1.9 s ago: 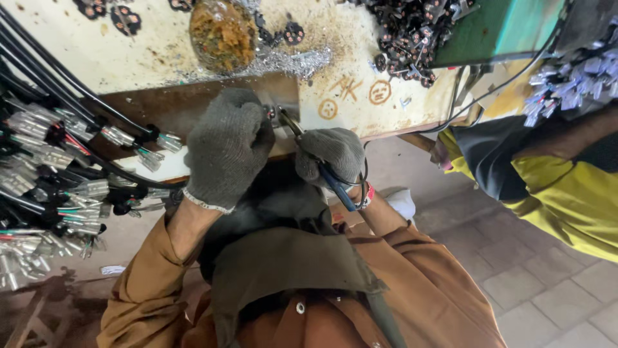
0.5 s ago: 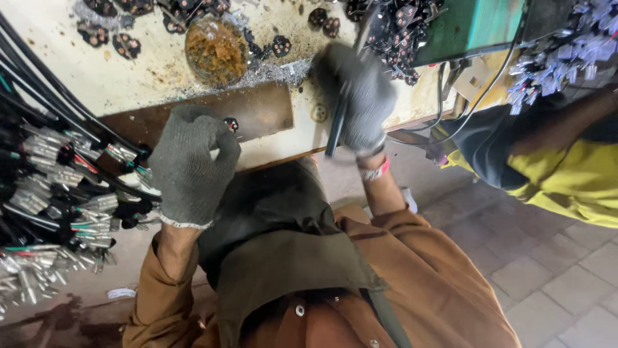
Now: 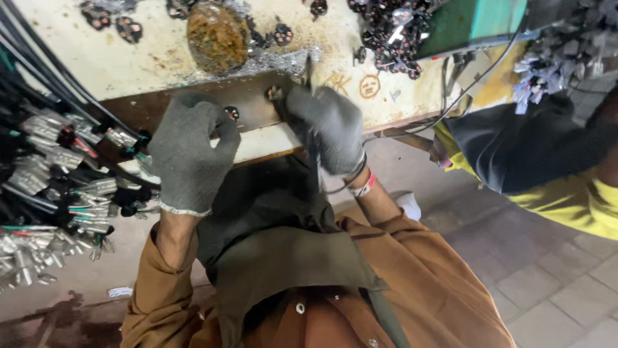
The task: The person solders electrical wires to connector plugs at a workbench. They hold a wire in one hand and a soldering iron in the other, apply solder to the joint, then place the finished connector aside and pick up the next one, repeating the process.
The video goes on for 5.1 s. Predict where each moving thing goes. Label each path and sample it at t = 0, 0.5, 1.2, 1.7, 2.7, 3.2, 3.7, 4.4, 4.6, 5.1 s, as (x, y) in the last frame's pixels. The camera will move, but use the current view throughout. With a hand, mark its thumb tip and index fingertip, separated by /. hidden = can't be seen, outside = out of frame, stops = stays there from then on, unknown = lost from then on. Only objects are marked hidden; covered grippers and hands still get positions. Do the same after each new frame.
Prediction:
blue-handled soldering iron: (313, 130) (297, 124) (353, 169) (296, 146) (382, 143) (379, 122) (380, 132) (314, 138) (299, 144) (323, 140)
round black connector disc: (274, 94) (267, 98) (256, 102) stops
black cable with coloured wires: (121, 172) (119, 172) (126, 178) (136, 181) hidden hidden hidden hidden hidden hidden
left hand: (224, 119)/(220, 125) (226, 119)/(223, 125) (238, 130)/(234, 132) (257, 137)/(248, 128) (225, 7)/outside unknown
right hand: (294, 103)/(295, 93) (269, 114)/(273, 92) (293, 151)/(299, 122) (272, 122)/(281, 104) (357, 125)/(383, 103) (345, 108)/(389, 94) (347, 112)/(379, 95) (289, 121)/(299, 106) (273, 131)/(278, 119) (302, 129)/(301, 125)

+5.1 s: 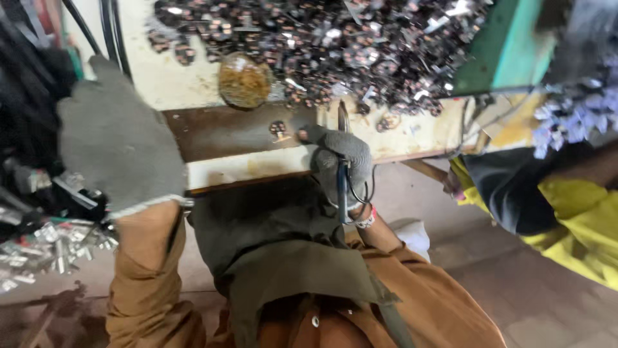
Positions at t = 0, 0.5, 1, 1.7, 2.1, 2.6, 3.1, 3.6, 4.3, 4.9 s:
blue-handled soldering iron: (343, 164) (357, 166) (375, 196) (339, 194) (325, 191) (335, 176) (315, 163) (324, 167) (326, 186) (324, 187)
black cable with coloured wires: hidden hidden (155, 181) (168, 188) (162, 184) (173, 190) (151, 174) (157, 182) stops
left hand: (127, 108)/(102, 79) (219, 196)/(215, 172) (256, 183)/(256, 173) (265, 188)/(265, 173) (266, 185)/(266, 174) (279, 183)/(276, 177) (235, 100)/(229, 97) (257, 146)/(252, 141) (262, 151)/(257, 149) (265, 151)/(260, 145)
right hand: (324, 152)/(323, 148) (345, 161)/(341, 153) (333, 168)/(328, 166) (283, 179)/(289, 172) (276, 188)/(298, 161) (291, 173)/(297, 164) (283, 148)/(298, 139) (280, 158)/(306, 141) (307, 173)/(309, 167) (304, 177)/(307, 166)

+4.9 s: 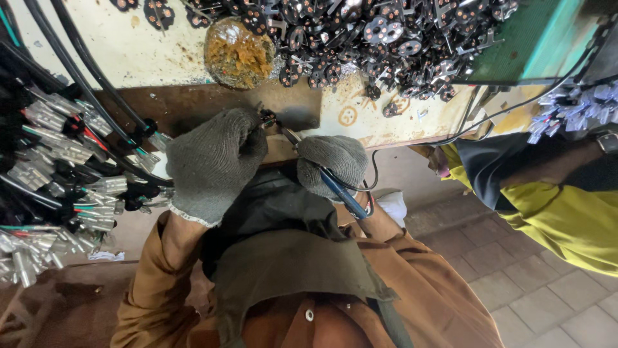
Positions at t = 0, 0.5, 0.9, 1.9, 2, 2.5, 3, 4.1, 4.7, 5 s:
blue-handled soldering iron: (321, 171) (318, 172) (319, 166) (323, 162) (321, 163) (357, 171) (354, 168) (333, 156) (325, 166) (332, 176)
round black connector disc: (267, 118) (265, 116) (267, 114) (267, 115) (267, 116) (265, 128) (277, 129) (275, 117) (268, 122) (266, 122)
left hand: (257, 132)/(252, 125) (264, 128)/(257, 131) (261, 125)/(256, 130) (262, 128)/(253, 133) (259, 127)/(254, 134) (253, 131)/(251, 141) (271, 142)/(267, 142) (265, 151)/(263, 135) (270, 156)/(265, 148) (262, 161)/(263, 154)
right hand: (299, 159)/(303, 148) (297, 147)/(299, 156) (298, 147)/(302, 141) (301, 138)/(303, 145) (292, 149)/(300, 142) (330, 160)/(335, 156) (331, 155)/(331, 151) (280, 144)/(287, 138) (280, 152)/(304, 135) (278, 154)/(291, 146)

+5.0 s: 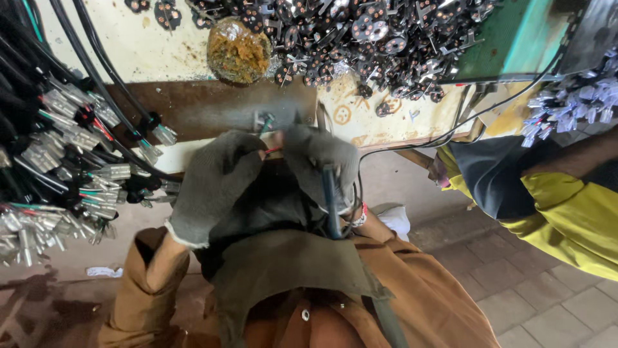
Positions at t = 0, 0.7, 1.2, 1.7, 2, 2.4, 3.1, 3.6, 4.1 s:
blue-handled soldering iron: (328, 174) (337, 158) (335, 155) (315, 152) (320, 154) (316, 149) (316, 146) (323, 171) (318, 173)
round black connector disc: (265, 120) (266, 116) (170, 29) (276, 119) (275, 118) (277, 115) (275, 117) stops
left hand: (260, 157)/(261, 151) (261, 145)/(257, 138) (204, 79)/(197, 76) (263, 144)/(261, 132) (264, 132)/(261, 123) (268, 133)/(265, 123) (271, 134)/(264, 122) (268, 131)/(265, 120) (274, 136)/(275, 121)
right hand: (276, 152)/(289, 145) (292, 148)/(303, 138) (309, 136)/(303, 128) (283, 138)/(298, 119) (281, 132)/(297, 118) (278, 135)/(288, 110) (277, 139)/(292, 111) (304, 156)/(308, 146) (294, 170)/(296, 153)

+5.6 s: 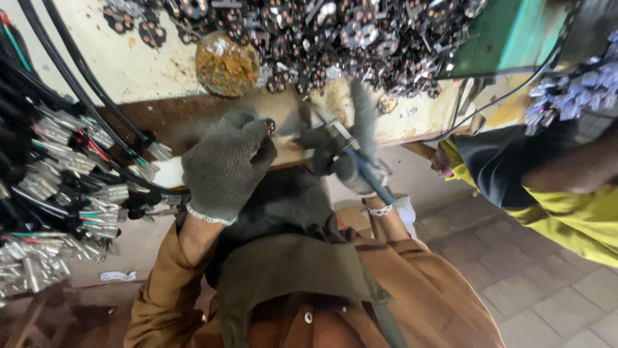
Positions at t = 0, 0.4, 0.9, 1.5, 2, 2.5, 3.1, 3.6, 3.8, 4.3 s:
blue-handled soldering iron: (348, 147) (343, 156) (317, 155) (301, 176) (338, 181) (314, 164) (347, 150) (343, 140) (339, 139) (333, 176)
round black connector disc: (268, 126) (241, 127) (241, 125) (242, 128) (271, 137) hidden hidden hidden hidden hidden
round black connector disc: hidden hidden (283, 124) (292, 115) (281, 108) stops
black cable with coloured wires: (147, 185) (124, 171) (122, 170) (129, 176) (150, 187) (149, 188) (134, 175) hidden hidden hidden
black cable with coloured wires: (64, 73) (64, 73) (64, 73) (64, 73) (64, 73) (64, 73) (64, 73) (101, 130) (113, 147) (136, 182)
left hand: (265, 141)/(266, 130) (239, 144)/(235, 136) (236, 135)/(235, 136) (239, 141)/(235, 135) (267, 153)/(264, 145) (276, 156)/(264, 146) (241, 180)/(241, 161) (151, 106)/(143, 79) (107, 99)/(92, 75) (261, 190)/(264, 168)
right hand: (315, 152)/(321, 149) (308, 137)/(310, 135) (299, 139)/(295, 122) (293, 155)/(285, 139) (314, 176)/(313, 172) (287, 142)/(290, 140) (323, 126)/(341, 118) (325, 117)/(342, 111) (321, 115)/(336, 107) (306, 154)/(294, 143)

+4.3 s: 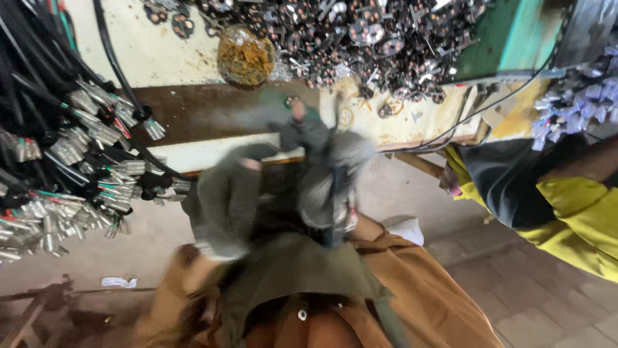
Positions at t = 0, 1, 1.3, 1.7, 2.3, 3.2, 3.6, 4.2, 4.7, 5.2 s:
blue-handled soldering iron: (340, 179) (332, 185) (338, 170) (340, 166) (345, 161) (310, 153) (312, 152) (325, 175) (314, 173) (318, 172)
round black connector disc: (292, 102) (292, 102) (292, 102) (292, 102) (292, 102) (280, 114) (277, 118) stops
left hand: (269, 181)/(274, 161) (269, 170)/(268, 155) (263, 161)/(260, 153) (273, 172)/(272, 158) (279, 172)/(276, 164) (256, 133)/(250, 128) (212, 103)/(208, 104) (262, 136)/(258, 134) (266, 132)/(261, 129) (267, 132)/(265, 130)
right hand: (314, 156)/(304, 146) (276, 168)/(287, 161) (282, 157)/(300, 141) (283, 175)/(289, 153) (289, 168)/(303, 148) (276, 139)/(299, 117) (274, 141)/(298, 120) (305, 162)/(310, 151) (292, 168)/(294, 155) (295, 162)/(302, 148)

